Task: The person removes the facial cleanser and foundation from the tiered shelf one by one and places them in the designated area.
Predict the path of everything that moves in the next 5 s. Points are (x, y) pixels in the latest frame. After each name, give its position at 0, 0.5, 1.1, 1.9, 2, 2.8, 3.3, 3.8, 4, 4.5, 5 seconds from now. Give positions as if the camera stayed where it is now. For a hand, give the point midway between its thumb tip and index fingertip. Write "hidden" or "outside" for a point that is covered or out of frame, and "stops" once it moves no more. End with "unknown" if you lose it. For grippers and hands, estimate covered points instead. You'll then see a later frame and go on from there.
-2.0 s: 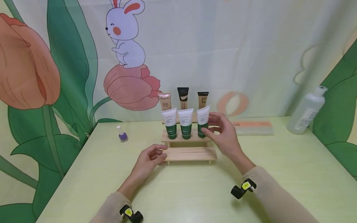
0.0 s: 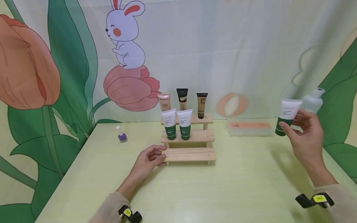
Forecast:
white and green facial cleanser tube: (287, 117) (312, 132) (305, 146) (298, 151) (297, 150) (297, 156) stops
right hand: (280, 117) (301, 130) (295, 145) (291, 148) (291, 148) (306, 140) (274, 130) (222, 123) (209, 124) (193, 122) (187, 122)

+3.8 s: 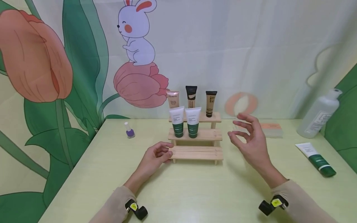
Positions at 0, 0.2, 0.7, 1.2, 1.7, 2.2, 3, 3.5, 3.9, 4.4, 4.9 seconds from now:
white and green facial cleanser tube: (193, 122) (193, 122) (193, 122) (193, 122) (194, 122) (207, 120) (258, 113) (294, 110) (295, 126) (294, 145) (288, 153)
right hand: (230, 123) (217, 123) (201, 121) (194, 121) (194, 122) (206, 120) (253, 113) (285, 112) (286, 125) (283, 142) (277, 148)

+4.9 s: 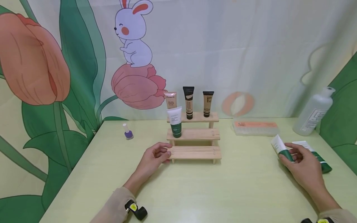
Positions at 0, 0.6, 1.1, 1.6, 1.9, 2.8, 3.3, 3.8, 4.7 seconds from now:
right hand: (274, 147) (276, 146) (284, 144) (287, 133) (273, 125) (208, 118) (196, 119) (186, 119) (177, 120)

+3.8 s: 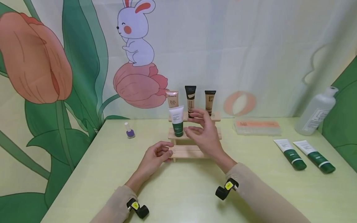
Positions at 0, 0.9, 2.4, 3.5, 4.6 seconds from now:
white and green facial cleanser tube: (177, 121) (178, 121) (232, 110) (279, 116) (264, 151)
right hand: (187, 118) (179, 120) (228, 109) (269, 115) (256, 144)

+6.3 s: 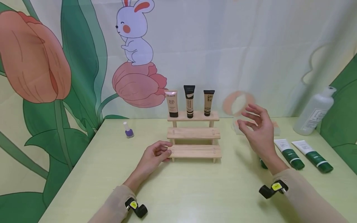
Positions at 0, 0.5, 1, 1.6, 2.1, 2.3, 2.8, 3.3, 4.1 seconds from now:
tan foundation tube with black cap: (208, 103) (208, 103) (208, 103) (209, 103) (219, 100) (227, 99) (254, 99) (287, 99) (326, 126)
right hand: (238, 113) (220, 104) (209, 101) (206, 102) (216, 99) (224, 99) (248, 97) (279, 98) (316, 123)

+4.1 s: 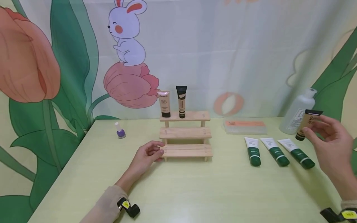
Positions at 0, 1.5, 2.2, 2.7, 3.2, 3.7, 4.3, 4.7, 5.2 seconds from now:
tan foundation tube with black cap: (307, 125) (313, 185) (322, 186) stops
right hand: (299, 122) (303, 176) (317, 165) (290, 137) (239, 111) (210, 104) (187, 100) (183, 100) (181, 100)

